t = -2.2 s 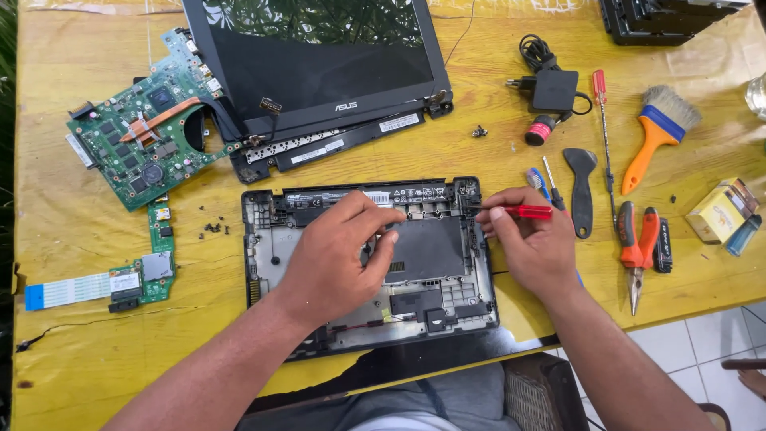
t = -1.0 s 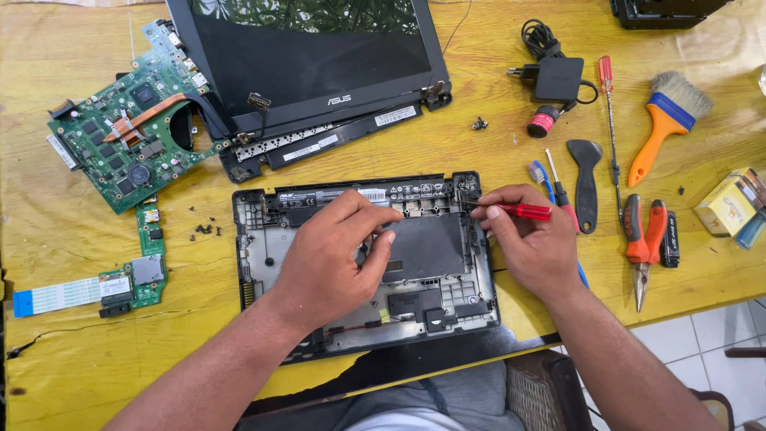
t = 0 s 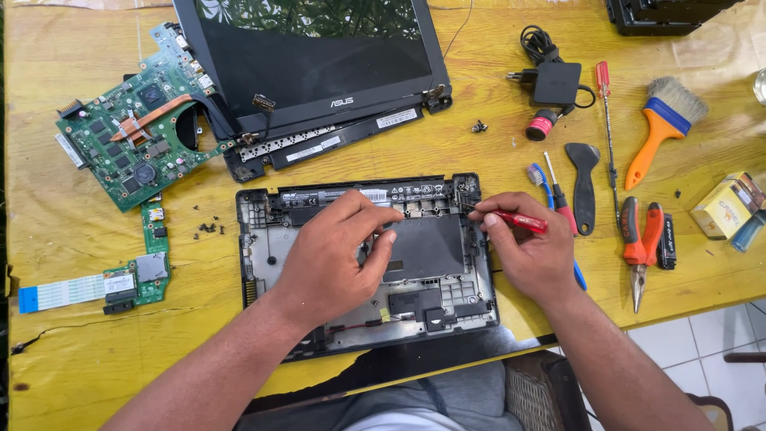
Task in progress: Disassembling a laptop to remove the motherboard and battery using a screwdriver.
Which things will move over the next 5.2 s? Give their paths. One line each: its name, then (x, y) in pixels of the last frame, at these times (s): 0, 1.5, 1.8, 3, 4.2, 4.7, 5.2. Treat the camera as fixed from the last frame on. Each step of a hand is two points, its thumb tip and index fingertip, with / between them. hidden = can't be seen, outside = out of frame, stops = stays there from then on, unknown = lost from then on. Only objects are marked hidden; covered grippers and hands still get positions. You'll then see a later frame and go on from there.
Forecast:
small red-handled screwdriver: (513, 219) (502, 171) (504, 170) (505, 182) (492, 175) stops
right hand: (487, 213)/(478, 207) (483, 177)/(475, 187) (484, 175)/(476, 185) (466, 192)/(469, 192) stops

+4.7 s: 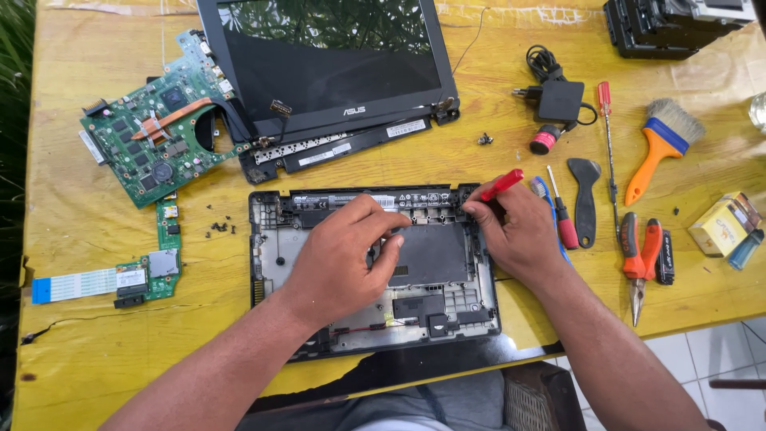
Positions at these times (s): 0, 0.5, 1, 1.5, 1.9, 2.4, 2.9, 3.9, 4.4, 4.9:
small red-handled screwdriver: (497, 187) (501, 185) (563, 211) (724, 245) (651, 231) (563, 214) (513, 203) (507, 203) (506, 202) (502, 199)
right hand: (469, 200)/(471, 198) (471, 199)/(474, 197) (527, 196)/(519, 199) (742, 256)/(741, 271) unknown

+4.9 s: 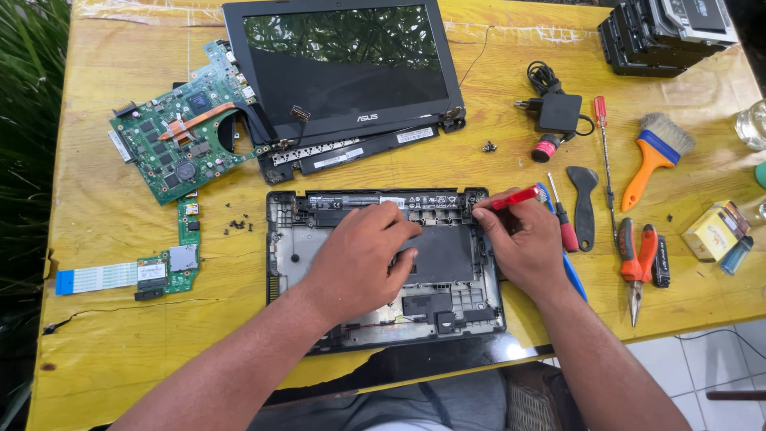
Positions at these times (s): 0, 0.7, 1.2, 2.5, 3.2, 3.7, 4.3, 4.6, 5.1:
small red-handled screwdriver: (509, 200) (531, 173) (514, 188) (504, 193) stops
right hand: (479, 207)/(478, 207) (508, 196)/(515, 210) (506, 210)/(518, 227) (479, 214)/(474, 210) (481, 218)/(471, 215) (504, 225)/(491, 218) (578, 298)/(566, 291) (652, 273)/(645, 265) (618, 249)/(618, 232)

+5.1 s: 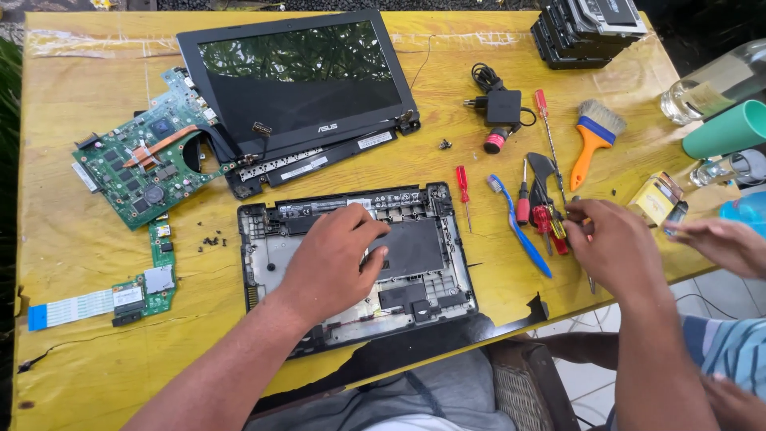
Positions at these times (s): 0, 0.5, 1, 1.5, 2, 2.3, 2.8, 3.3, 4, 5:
black precision screwdriver: (566, 206) (592, 185) (571, 193) (491, 168) (478, 190) (477, 190) (467, 193) (475, 182) (464, 187) (455, 180)
right hand: (570, 224)/(568, 208) (594, 207)/(595, 170) (581, 209)/(578, 184) (493, 166)/(485, 164) (461, 194)/(465, 184) (460, 193)/(465, 184) (443, 197)/(447, 191) (453, 188)/(454, 186) (445, 190)/(442, 188) (435, 191)/(438, 187)

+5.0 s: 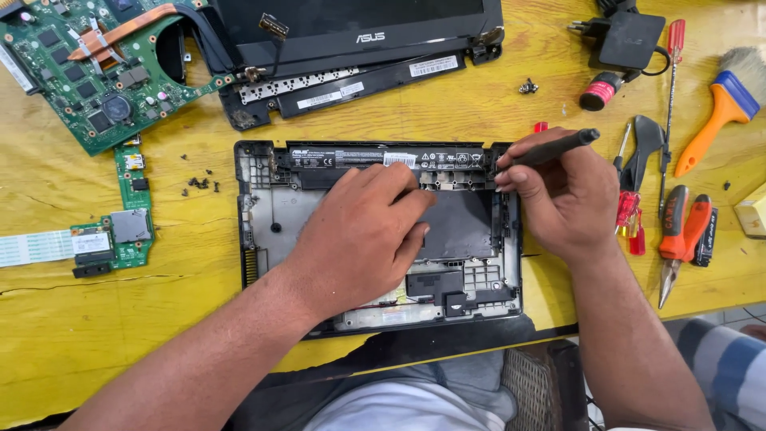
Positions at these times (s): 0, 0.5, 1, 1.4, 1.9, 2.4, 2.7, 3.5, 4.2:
right hand: (513, 163)/(515, 155) (508, 165)/(520, 154) (522, 160)/(524, 151) (516, 158)/(533, 147) (512, 159)/(530, 144) (526, 152)/(543, 141) (525, 159)/(541, 148) (530, 163)/(543, 150) (520, 159)/(534, 152)

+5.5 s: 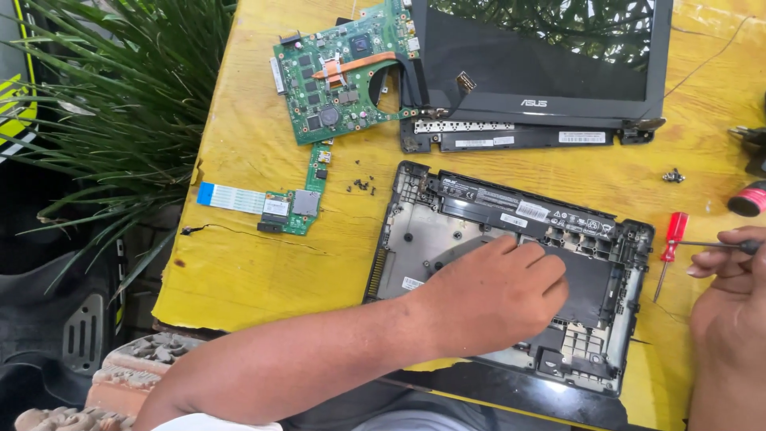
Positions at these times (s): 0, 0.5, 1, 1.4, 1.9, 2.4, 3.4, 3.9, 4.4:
black precision screwdriver: (736, 245) (741, 250) outside (760, 269) (746, 265) (750, 261) (753, 263) (743, 263) (735, 260)
left hand: (532, 280)/(532, 295) (534, 282)/(535, 294) (593, 327)/(563, 328) (586, 318)/(583, 312) (560, 309)/(580, 282) (540, 261)/(561, 216) (536, 246)/(549, 203) (538, 252)/(556, 212) (532, 245)/(552, 203)
right hand: outside/(733, 239) outside/(735, 242) outside (756, 265)/(756, 254) (732, 271)/(725, 243) (739, 268)/(731, 239) (744, 270)/(731, 235) (736, 273)/(722, 237) (726, 269)/(715, 236)

